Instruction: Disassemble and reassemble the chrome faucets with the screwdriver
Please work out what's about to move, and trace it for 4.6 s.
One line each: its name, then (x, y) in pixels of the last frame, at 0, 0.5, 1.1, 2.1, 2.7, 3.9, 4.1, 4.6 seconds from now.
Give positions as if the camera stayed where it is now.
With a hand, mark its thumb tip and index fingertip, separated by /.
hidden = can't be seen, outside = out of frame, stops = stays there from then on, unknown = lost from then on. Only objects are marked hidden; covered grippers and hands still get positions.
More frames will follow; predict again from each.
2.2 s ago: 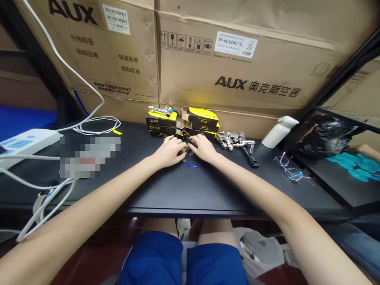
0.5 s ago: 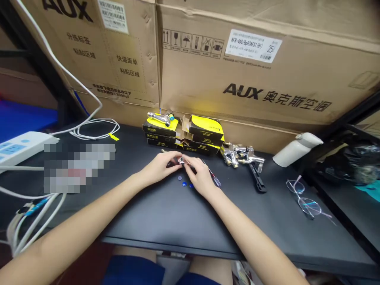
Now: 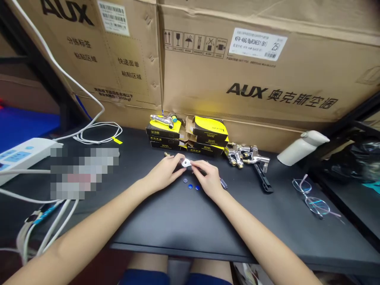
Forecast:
chrome faucet with lever handle: (183, 162) (185, 164) (183, 161) (188, 164) (188, 168) (183, 167) (184, 168) (186, 170)
left hand: (185, 170)/(186, 163) (186, 171)/(189, 165) (185, 167)/(186, 162) (189, 171)/(193, 162) (193, 174)/(196, 164) (192, 173)/(193, 163) (192, 174)/(194, 163) (192, 176)/(195, 168)
right hand: (193, 168)/(188, 165) (195, 169)/(189, 166) (197, 168)/(198, 164) (195, 168)/(192, 167) (195, 169)/(192, 170) (193, 171)/(187, 170) (192, 171)/(187, 168) (194, 171)/(192, 172)

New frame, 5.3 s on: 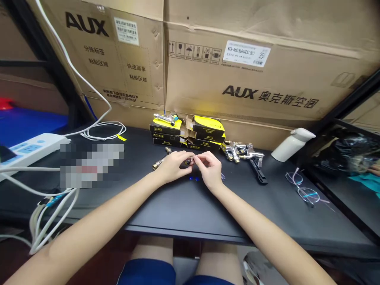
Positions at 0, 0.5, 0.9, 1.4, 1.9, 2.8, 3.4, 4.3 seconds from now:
chrome faucet with lever handle: (186, 162) (186, 161) (186, 159) (181, 153) (179, 152) (180, 153) (180, 153) (178, 150)
small red and blue screwdriver: (223, 177) (223, 177) (223, 177) (212, 160) (206, 153) (199, 159) (200, 160) (196, 160)
left hand: (192, 166)/(195, 160) (191, 166)/(195, 160) (190, 164)/(193, 158) (188, 158)/(188, 151) (185, 157)/(184, 151) (185, 157)/(184, 152) (184, 156)/(186, 152) (181, 153)/(184, 149)
right hand: (195, 157)/(193, 161) (195, 157)/(195, 161) (199, 154)/(199, 158) (204, 161)/(208, 159) (205, 155)/(204, 157) (197, 160)/(197, 163) (199, 161)/(197, 164) (196, 158)/(195, 168)

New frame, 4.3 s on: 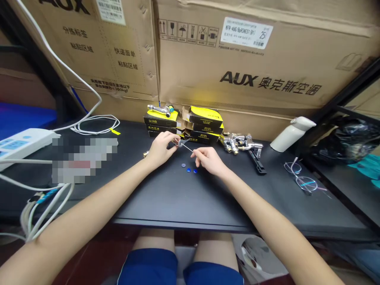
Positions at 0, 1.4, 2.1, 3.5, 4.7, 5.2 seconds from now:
right hand: (193, 151)/(192, 160) (191, 153)/(192, 159) (191, 152)/(193, 157) (190, 154)/(191, 157) (189, 153)/(184, 155) (195, 152)/(193, 154)

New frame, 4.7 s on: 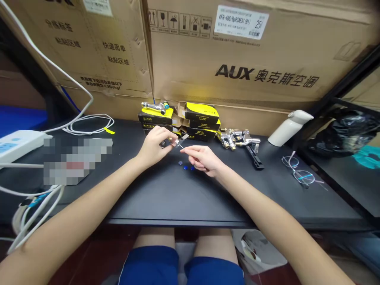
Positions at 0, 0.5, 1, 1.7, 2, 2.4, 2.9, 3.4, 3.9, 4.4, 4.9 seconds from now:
chrome faucet with lever handle: (170, 142) (170, 137) (172, 139) (176, 147) (177, 150) (178, 151) (177, 150) (177, 149) (178, 146) stops
small round blue cap: (180, 163) (180, 163) (180, 163) (185, 149) (185, 148) (185, 147) (184, 147) (187, 145) (190, 143) (193, 141) (192, 146)
left hand: (174, 142)/(176, 142) (176, 140)/(174, 134) (181, 144)/(177, 137) (182, 151)/(183, 146) (183, 152)/(186, 148) (186, 155)/(187, 149) (186, 155)/(186, 148) (173, 150)/(180, 137) (163, 150)/(170, 143) (184, 149)/(184, 143) (177, 146)/(181, 139)
right hand: (184, 151)/(180, 153) (192, 149)/(189, 152) (185, 161)/(191, 163) (186, 151)/(184, 153) (187, 149)/(186, 151) (188, 148)/(186, 150) (184, 152)/(182, 150) (188, 147)/(188, 147) (194, 143)/(192, 139) (192, 145)/(189, 140) (189, 147)/(184, 143)

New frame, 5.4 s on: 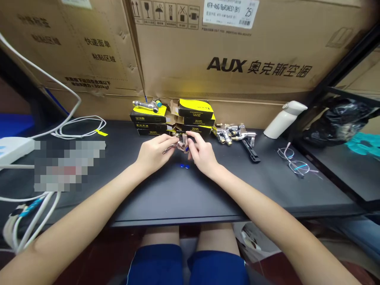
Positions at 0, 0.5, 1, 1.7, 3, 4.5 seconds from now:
chrome faucet with lever handle: (179, 142) (178, 140) (181, 148) (176, 141) (176, 147) (152, 142)
small round blue cap: (186, 148) (182, 137) (190, 146) (184, 139) hidden hidden
left hand: (173, 146)/(179, 141) (177, 146)/(178, 138) (180, 151)/(183, 145) (174, 145)/(176, 139) (176, 147)/(168, 151) (158, 136)/(152, 145)
right hand: (187, 142)/(184, 133) (185, 147)/(183, 139) (182, 147)/(181, 136) (181, 146)/(185, 136) (183, 137)/(175, 144) (216, 123)/(216, 122)

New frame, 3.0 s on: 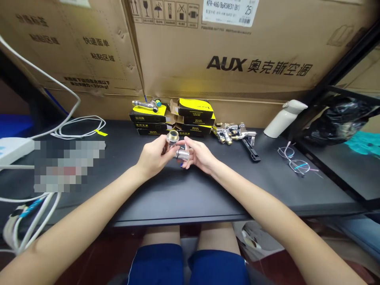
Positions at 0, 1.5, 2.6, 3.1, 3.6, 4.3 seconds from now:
chrome faucet with lever handle: (176, 146) (154, 142) (125, 145) stops
chrome faucet with lever handle: (223, 134) (221, 131) (227, 120) (147, 138) (160, 141) (166, 145)
small round blue cap: (182, 165) (182, 165) (182, 165) (182, 165) (186, 167) (191, 168)
left hand: (176, 147)/(168, 151) (158, 135)/(152, 145) (161, 127)/(162, 122) (152, 120)/(153, 130) (164, 128)/(167, 135) (171, 132)/(172, 138)
right hand: (183, 137)/(175, 144) (216, 122)/(216, 122) (222, 123)/(225, 116) (176, 159)/(180, 151) (185, 167)/(187, 166) (190, 169)/(193, 167)

